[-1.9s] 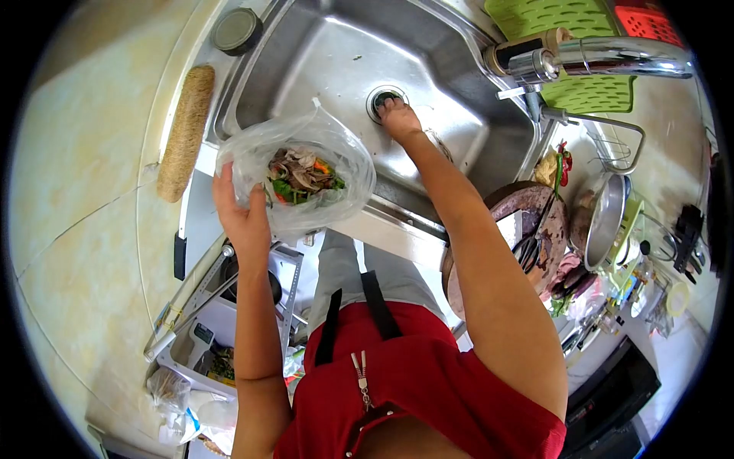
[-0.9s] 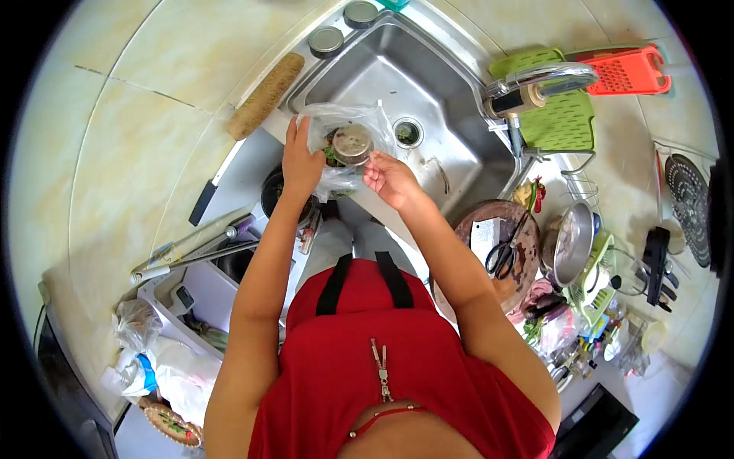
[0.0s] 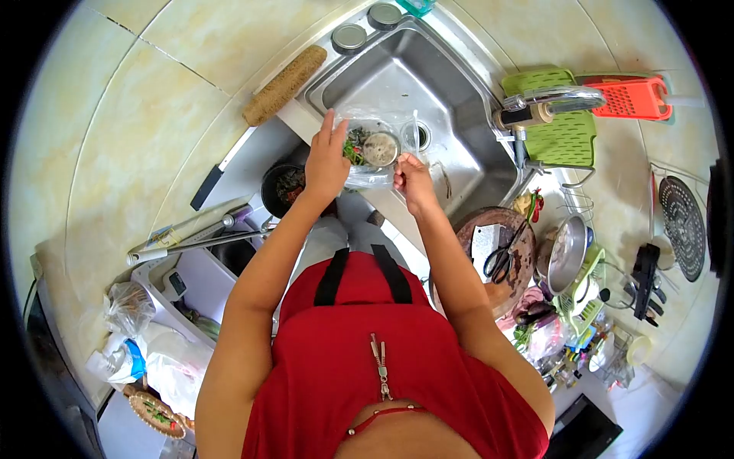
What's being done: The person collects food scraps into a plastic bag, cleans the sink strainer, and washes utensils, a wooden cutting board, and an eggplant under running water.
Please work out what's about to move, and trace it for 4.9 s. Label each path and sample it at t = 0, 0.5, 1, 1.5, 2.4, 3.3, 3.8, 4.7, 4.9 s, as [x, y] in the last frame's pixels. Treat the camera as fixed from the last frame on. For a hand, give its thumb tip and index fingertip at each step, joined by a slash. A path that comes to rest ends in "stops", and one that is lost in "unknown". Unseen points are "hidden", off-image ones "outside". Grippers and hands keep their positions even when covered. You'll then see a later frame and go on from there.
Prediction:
metal sink strainer: [380, 149] [397, 154] [384, 170] [389, 167] [384, 163] [416, 135] stops
left hand: [340, 156]/[345, 120] [348, 174]/[365, 141] [350, 175]/[364, 136] [349, 175]/[363, 135] [349, 170]/[354, 127] [335, 167]/[333, 124] [333, 169]/[330, 125] [334, 164]/[328, 120] [332, 166]/[326, 120]
right hand: [399, 159]/[398, 163] [411, 165]/[411, 170] [402, 178]/[401, 180] [407, 177]/[404, 182] [405, 186]/[404, 178] [423, 158]/[427, 149] [410, 156]/[421, 156] [392, 160]/[395, 149] [409, 151]/[423, 133]

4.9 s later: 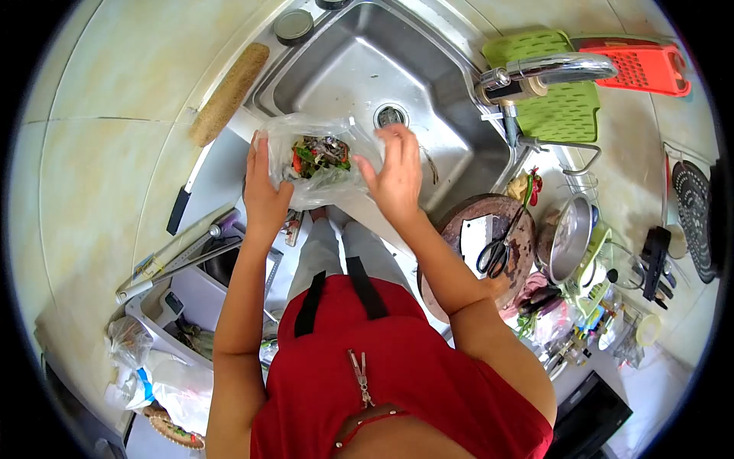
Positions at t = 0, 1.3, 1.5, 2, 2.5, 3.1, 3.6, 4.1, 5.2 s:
clear plastic bag of food scraps: [318, 158] [240, 211] [268, 195] [268, 195] hidden hidden hidden hidden hidden
curved chrome faucet spout: [562, 65] [562, 65] [562, 65] [562, 65] [562, 65] [562, 65] [562, 65] [557, 81] [589, 150]
left hand: [280, 183]/[262, 134] [224, 232]/[209, 209] [232, 227]/[219, 210] [239, 173]/[229, 153] [404, 104]/[397, 92] [441, 78]/[444, 93] [431, 80]/[431, 93] [498, 98]/[502, 82] [482, 150]/[480, 163]
right hand: [365, 154]/[378, 131] [374, 148]/[379, 141] [400, 137]/[403, 137] [460, 116]/[468, 124] [453, 102]/[452, 106] [458, 85]/[445, 89] [440, 100]/[432, 96] [450, 93]/[445, 82] [483, 157]/[473, 157]

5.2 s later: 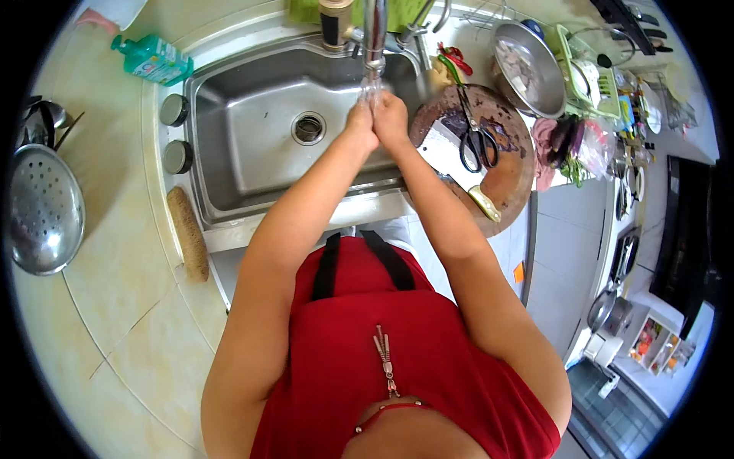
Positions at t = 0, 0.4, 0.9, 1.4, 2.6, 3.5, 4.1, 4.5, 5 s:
curved chrome faucet spout: [375, 25] [375, 25] [375, 25] [375, 25] [375, 25] [203, 30] [242, 28] [248, 13] [248, 13]
left hand: [367, 88]/[377, 98] [365, 89]/[383, 96] [325, 147]/[314, 131] [342, 104]/[355, 111] [324, 77]/[331, 34] [222, 32]/[215, 29] [264, 62]/[240, 57] [253, 85]/[274, 81] [259, 93]/[271, 94]
right hand: [370, 93]/[367, 100] [373, 85]/[360, 93] [368, 98]/[356, 100] [376, 96]/[367, 95] [351, 82]/[342, 82] [302, 109]/[295, 108] [276, 102]/[267, 105] [272, 73]/[262, 86] [258, 110]/[265, 112]

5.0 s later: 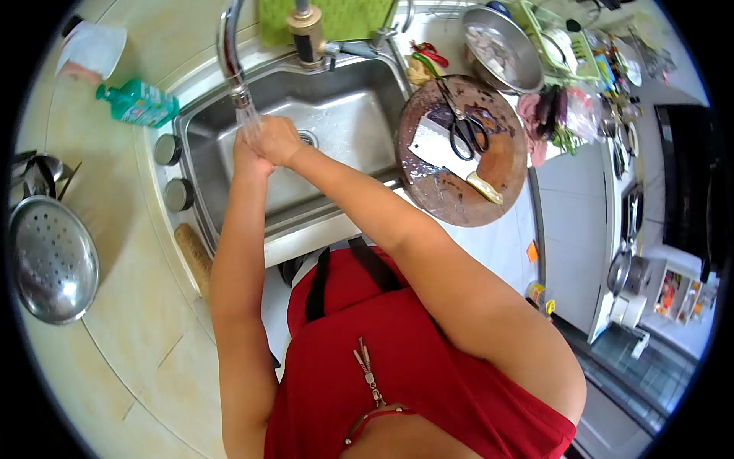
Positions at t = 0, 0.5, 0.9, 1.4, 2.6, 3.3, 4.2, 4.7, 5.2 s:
curved chrome faucet spout: [227, 34] [227, 34] [296, 0] [289, 24] stops
black-handled scissors: [462, 124] [462, 124] [456, 116] [355, 157] [319, 161] [314, 174] [315, 170] [306, 180] [314, 180]
small yellowish loofah scrubber: [417, 70] [417, 70] [417, 70] [417, 70] [417, 70] [416, 68] [315, 141] [312, 144] [321, 140]
left hand: [247, 120]/[260, 119] [214, 92]/[240, 69] [300, 91]/[309, 75] [322, 155]/[337, 159] [331, 164]/[330, 163] [328, 172]/[331, 172] [320, 170]/[327, 167] [305, 181]/[319, 179] [310, 186]/[301, 180]
right hand: [249, 137]/[256, 138] [439, 131]/[438, 118] [477, 130]/[479, 121] [363, 146]/[356, 166] [390, 92]/[391, 80] [423, 66]/[428, 60] [326, 138]/[320, 133] [312, 133]/[316, 130] [318, 135]/[319, 135]

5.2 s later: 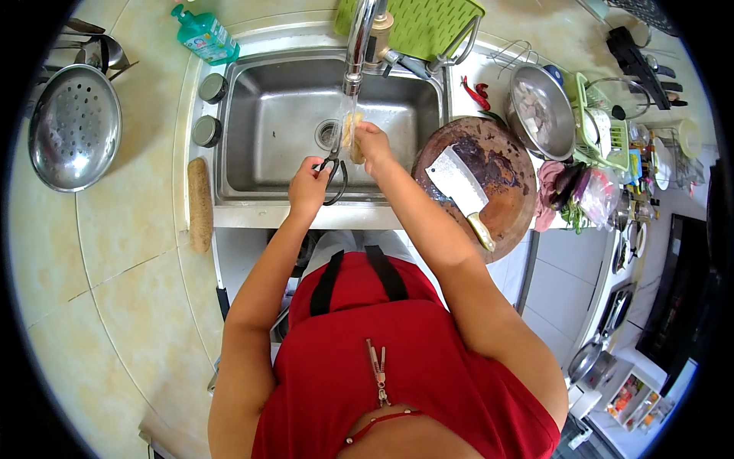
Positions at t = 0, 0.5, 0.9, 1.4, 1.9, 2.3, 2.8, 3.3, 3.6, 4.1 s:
black-handled scissors: [333, 166] [325, 166] [321, 161] [314, 149] [323, 141] [330, 141] [329, 145] [331, 143] [330, 142] [322, 135]
small yellowish loofah scrubber: [352, 133] [371, 118] [355, 108] [349, 117] [348, 114] [331, 123] [336, 127] [353, 137] [327, 119] [324, 110]
left hand: [327, 168]/[321, 161] [317, 172]/[313, 162] [312, 170]/[310, 158] [305, 154]/[303, 143] [311, 152]/[309, 135] [318, 156]/[321, 134] [307, 160]/[323, 146] [311, 158]/[327, 145] [312, 151]/[326, 139] [307, 138]/[319, 124]
right hand: [351, 128]/[352, 128] [372, 114]/[375, 113] [361, 96]/[376, 81] [325, 93]/[347, 77] [340, 99]/[352, 73] [331, 125]/[326, 114] [336, 118]/[332, 112] [335, 108]/[331, 98] [327, 118]/[323, 109] [334, 108]/[333, 96]

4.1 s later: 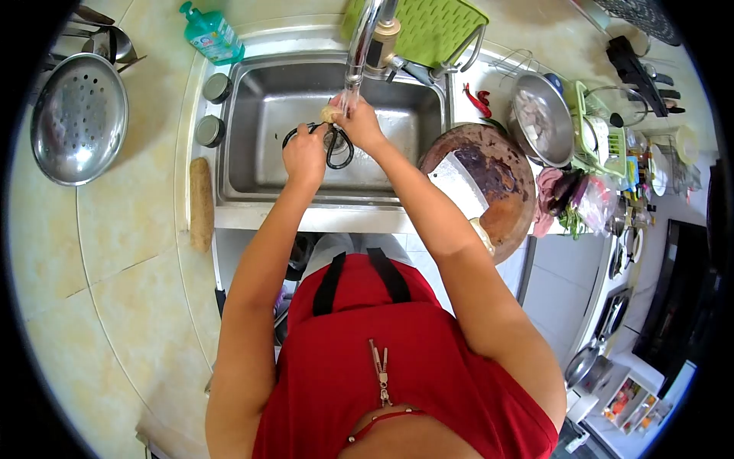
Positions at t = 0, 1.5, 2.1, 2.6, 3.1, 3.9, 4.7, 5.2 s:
black-handled scissors: [328, 138] [326, 102] [330, 104] [337, 111] [340, 111] [297, 113] [330, 129] outside
small yellowish loofah scrubber: [330, 114] [344, 118] [343, 113] [360, 101] [351, 114] [397, 99] [374, 114] [370, 134]
left hand: [313, 140]/[325, 127] [319, 115]/[324, 104] [344, 102]/[349, 100] [347, 115]/[355, 109] [333, 127]/[325, 97] [299, 130]/[295, 123] [322, 139]/[319, 133] outside
right hand: [340, 112]/[340, 100] [361, 131]/[358, 128] [358, 122]/[355, 115] [363, 105]/[365, 100] [360, 93]/[359, 89] [399, 90]/[401, 85] [378, 118]/[381, 117] [375, 131]/[378, 128]

